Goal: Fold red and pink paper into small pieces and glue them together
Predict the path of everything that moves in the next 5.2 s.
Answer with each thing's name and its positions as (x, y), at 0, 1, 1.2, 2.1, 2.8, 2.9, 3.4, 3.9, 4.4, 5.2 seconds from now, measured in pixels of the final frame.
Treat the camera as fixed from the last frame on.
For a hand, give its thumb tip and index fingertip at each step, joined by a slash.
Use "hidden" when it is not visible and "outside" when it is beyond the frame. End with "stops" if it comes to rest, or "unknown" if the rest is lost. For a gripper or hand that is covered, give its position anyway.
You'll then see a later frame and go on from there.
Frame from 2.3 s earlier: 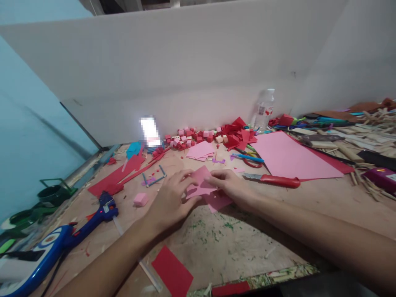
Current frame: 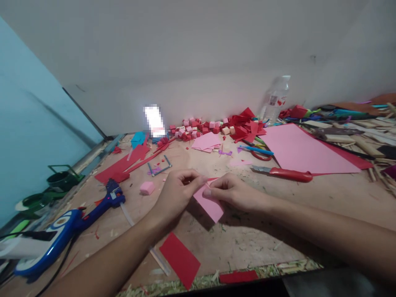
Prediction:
small pink paper piece: (209, 200) (208, 172) (208, 168) (217, 167) (210, 166) (210, 167) (210, 167) (211, 170) stops
left hand: (207, 177)/(206, 188) (206, 181)/(205, 168) (203, 171)/(204, 171) (204, 182)/(208, 179) (201, 169)/(201, 174) (201, 169)/(199, 173) (204, 172)/(204, 175) (205, 176)/(208, 182) (206, 174)/(205, 188) (211, 179)/(213, 184)
right hand: (201, 192)/(219, 206) (212, 167)/(214, 174) (212, 164)/(210, 168) (211, 169)/(213, 172) (209, 176)/(204, 172) (208, 178)/(204, 173) (208, 171)/(206, 177) (207, 180)/(208, 184) (206, 176)/(209, 188) (206, 185)/(208, 187)

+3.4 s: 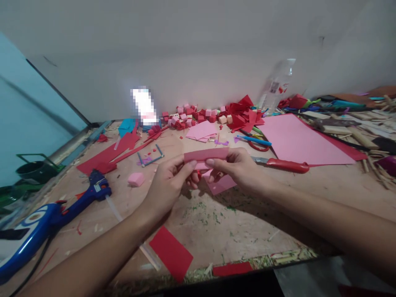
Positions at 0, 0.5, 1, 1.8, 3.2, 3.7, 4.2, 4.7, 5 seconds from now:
small pink paper piece: (205, 158) (206, 161) (204, 160) (207, 162) (202, 169) stops
left hand: (198, 164)/(198, 166) (199, 167)/(202, 174) (201, 165)/(199, 180) (206, 171)/(208, 176) (199, 160)/(201, 164) (200, 163)/(200, 160) (201, 164)/(197, 160) (201, 164)/(200, 168) (202, 165)/(200, 170)
right hand: (202, 163)/(200, 169) (201, 172)/(202, 177) (200, 168)/(203, 181) (200, 177)/(203, 179) (206, 169)/(199, 163) (203, 162)/(201, 165) (203, 165)/(203, 167) (202, 165)/(206, 170) (201, 163)/(209, 173)

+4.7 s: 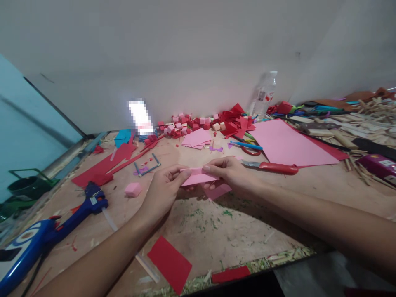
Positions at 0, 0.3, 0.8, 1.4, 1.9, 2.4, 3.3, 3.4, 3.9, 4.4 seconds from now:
small pink paper piece: (197, 177) (198, 177) (197, 177) (197, 179) (199, 184) (199, 185) (199, 171) (200, 170) (198, 172) (201, 169)
left hand: (196, 171)/(196, 174) (198, 171)/(196, 176) (198, 172)/(198, 178) (194, 172)/(197, 180) (199, 175)/(200, 184) (198, 176)/(199, 186) (198, 178)/(199, 178) (200, 180)/(200, 177) (202, 180)/(207, 179) (195, 172)/(198, 176)
right hand: (197, 171)/(202, 177) (197, 169)/(205, 178) (198, 166)/(204, 178) (200, 168)/(207, 180) (201, 176)/(204, 185) (199, 176)/(200, 184) (200, 170)/(202, 173) (200, 171)/(202, 174) (198, 175)/(200, 176) (197, 180)/(193, 173)

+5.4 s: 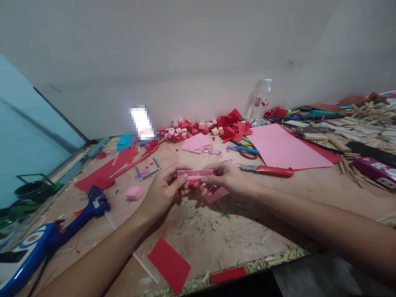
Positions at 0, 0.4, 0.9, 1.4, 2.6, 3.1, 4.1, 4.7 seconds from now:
small pink paper piece: (194, 174) (194, 174) (195, 177) (194, 181) (195, 181) (197, 182) (195, 185) (198, 181)
left hand: (190, 175)/(192, 172) (189, 174)/(190, 167) (193, 176)/(194, 179) (194, 175)/(194, 187) (194, 179)/(193, 193) (197, 179)/(198, 187) (196, 179)/(196, 194) (196, 184)/(198, 188)
right hand: (196, 182)/(194, 183) (197, 179)/(196, 183) (198, 177)/(192, 175) (197, 180)/(191, 177) (196, 179)/(198, 184) (196, 176)/(198, 184) (192, 183)/(194, 189) (196, 180)/(199, 185)

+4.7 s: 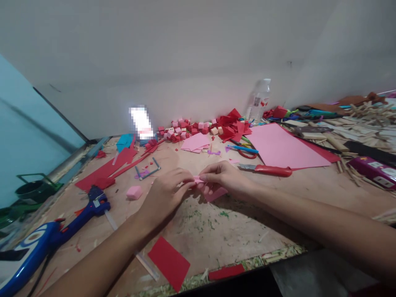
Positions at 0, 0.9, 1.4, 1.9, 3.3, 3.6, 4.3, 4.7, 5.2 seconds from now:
left hand: (195, 183)/(198, 187) (195, 181)/(199, 193) (198, 184)/(196, 202) (196, 185)/(199, 195) (196, 180)/(197, 194) (195, 182)/(197, 198) (197, 182)/(200, 186) (197, 183)/(199, 185) (199, 188)/(198, 190)
right hand: (195, 179)/(198, 184) (197, 182)/(197, 189) (201, 186)/(204, 197) (198, 186)/(199, 197) (202, 181)/(206, 189) (199, 186)/(198, 191) (199, 183)/(197, 186) (199, 180)/(197, 184) (199, 184)/(198, 188)

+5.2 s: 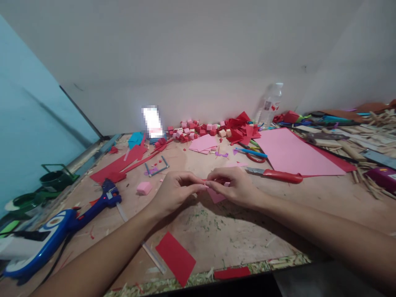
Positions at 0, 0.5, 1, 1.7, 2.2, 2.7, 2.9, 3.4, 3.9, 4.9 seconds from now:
left hand: (207, 188)/(207, 189) (206, 186)/(209, 189) (208, 186)/(205, 189) (210, 183)/(207, 188) (210, 185)/(207, 191) (209, 184)/(207, 189) (209, 185)/(208, 188) (207, 180)/(202, 183) stops
right hand: (207, 183)/(206, 188) (207, 184)/(204, 189) (206, 185)/(205, 191) (206, 184)/(205, 192) (205, 186)/(208, 197) (203, 186)/(206, 195) (202, 186)/(206, 194) (204, 183)/(206, 188) (205, 184)/(202, 186) (209, 182)/(209, 187)

